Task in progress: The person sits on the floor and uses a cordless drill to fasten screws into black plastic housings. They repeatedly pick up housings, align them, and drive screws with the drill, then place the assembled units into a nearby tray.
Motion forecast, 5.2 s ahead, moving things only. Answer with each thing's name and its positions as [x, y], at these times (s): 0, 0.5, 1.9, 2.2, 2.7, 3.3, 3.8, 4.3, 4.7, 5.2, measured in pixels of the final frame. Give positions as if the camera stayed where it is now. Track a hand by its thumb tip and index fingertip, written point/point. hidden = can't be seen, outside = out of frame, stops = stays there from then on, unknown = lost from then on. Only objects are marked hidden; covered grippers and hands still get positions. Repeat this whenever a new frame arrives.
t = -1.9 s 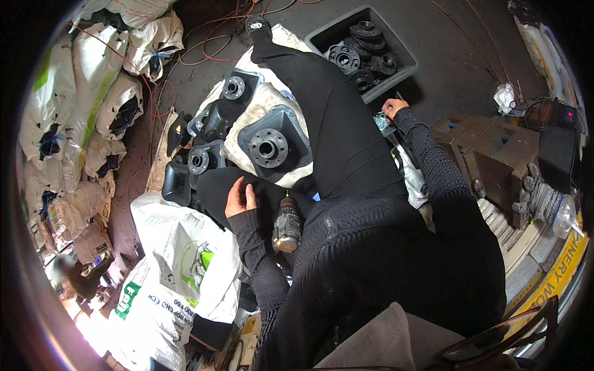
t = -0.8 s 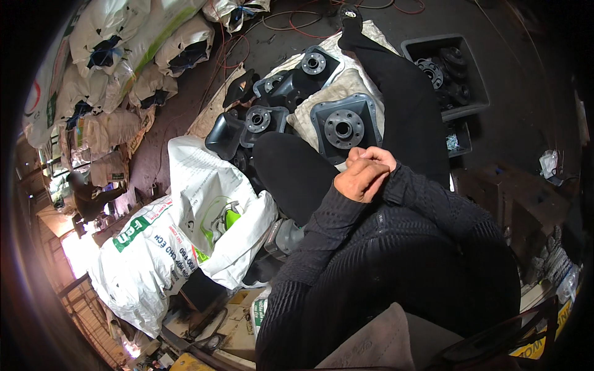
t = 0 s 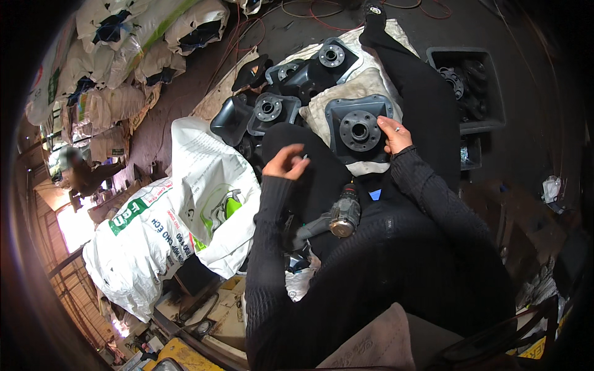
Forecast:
grey cordless drill: [343, 213] [343, 213] [343, 213] [339, 211] [291, 151] [293, 150] [310, 154] [306, 146] [311, 146] [310, 178]
small silver screws: [398, 129] [391, 133] [379, 132] [382, 132] [381, 134] [378, 136] [376, 135] [378, 138] [378, 138] [384, 150]
left hand: [306, 161]/[302, 153] [346, 126]/[344, 120] [332, 132]/[331, 125] [325, 229]/[328, 196] [299, 170]/[302, 148] [300, 166]/[303, 148] [310, 168]/[312, 147] [306, 156]/[310, 142] [303, 157]/[306, 139] [313, 195]/[319, 171]
right hand: [380, 121]/[378, 121] [372, 126]/[372, 129] [363, 129]/[370, 134] [366, 128]/[371, 134] [365, 129]/[371, 136] [364, 130]/[369, 136] [363, 130]/[368, 137] [363, 133]/[367, 138] [363, 134]/[368, 139] [384, 143]/[374, 138]

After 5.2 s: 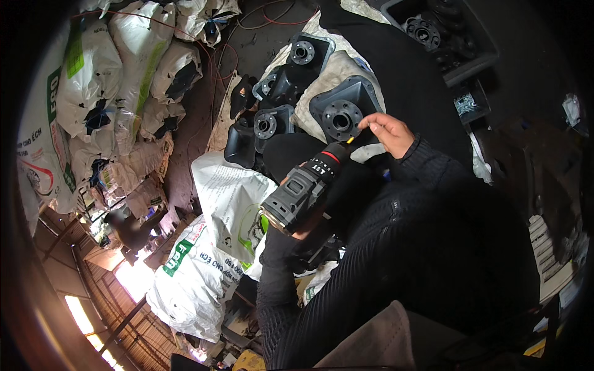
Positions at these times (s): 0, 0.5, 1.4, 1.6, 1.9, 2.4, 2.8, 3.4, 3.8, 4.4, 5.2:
grey cordless drill: [302, 190] [307, 189] [300, 154] [299, 138] [299, 123] [304, 142] [315, 154] [308, 188] [323, 201] [318, 203] [311, 181]
small silver screws: [376, 132] [385, 147] hidden hidden hidden hidden hidden hidden [379, 157] hidden hidden
left hand: [315, 202]/[312, 179] [320, 216]/[322, 195] [312, 162]/[306, 140] [313, 148]/[313, 130] [301, 143]/[304, 120] [300, 151]/[301, 129] [318, 156]/[320, 134] [323, 194]/[319, 170] [338, 212]/[322, 182] [324, 205]/[315, 179] [320, 178]/[319, 167]
right hand: [371, 126]/[361, 124] [371, 137]/[358, 135] [365, 118]/[362, 115] [357, 126]/[362, 126] [353, 129]/[365, 128] [349, 131]/[364, 129] [350, 132]/[365, 129] [375, 123]/[364, 122] [368, 132]/[355, 133] [365, 138]/[357, 141] [356, 120]/[357, 127]

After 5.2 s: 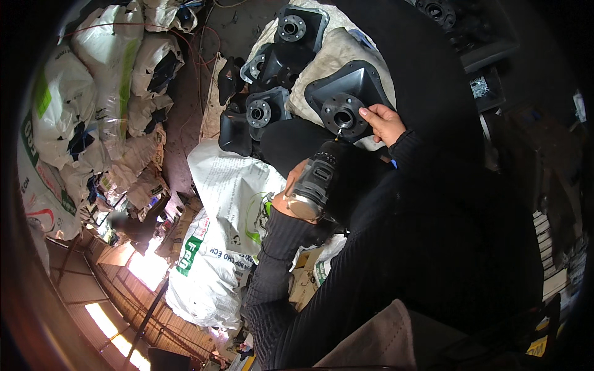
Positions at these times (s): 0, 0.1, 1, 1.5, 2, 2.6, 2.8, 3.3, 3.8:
grey cordless drill: [315, 181] [315, 180] [321, 212] [333, 215] [331, 219] [322, 174] [329, 176] [334, 168] [349, 190]
black plastic housing with round flange: [347, 105] [347, 104] [348, 116] [354, 133] [352, 127] [344, 103] [345, 102] [344, 101] [352, 94]
left hand: [324, 176]/[322, 164] [325, 177]/[323, 165] [336, 218]/[332, 199] [346, 226]/[338, 201] [340, 226]/[336, 202] [336, 177]/[334, 156] [345, 170]/[343, 152] [345, 183]/[340, 152] [358, 216]/[346, 172]
right hand: [360, 109]/[361, 115] [359, 110]/[362, 117] [397, 141]/[383, 103] [398, 163]/[363, 139] [386, 165]/[347, 146] [354, 104]/[350, 94] [350, 105]/[351, 98] [348, 108]/[354, 103] [364, 89]/[369, 85]

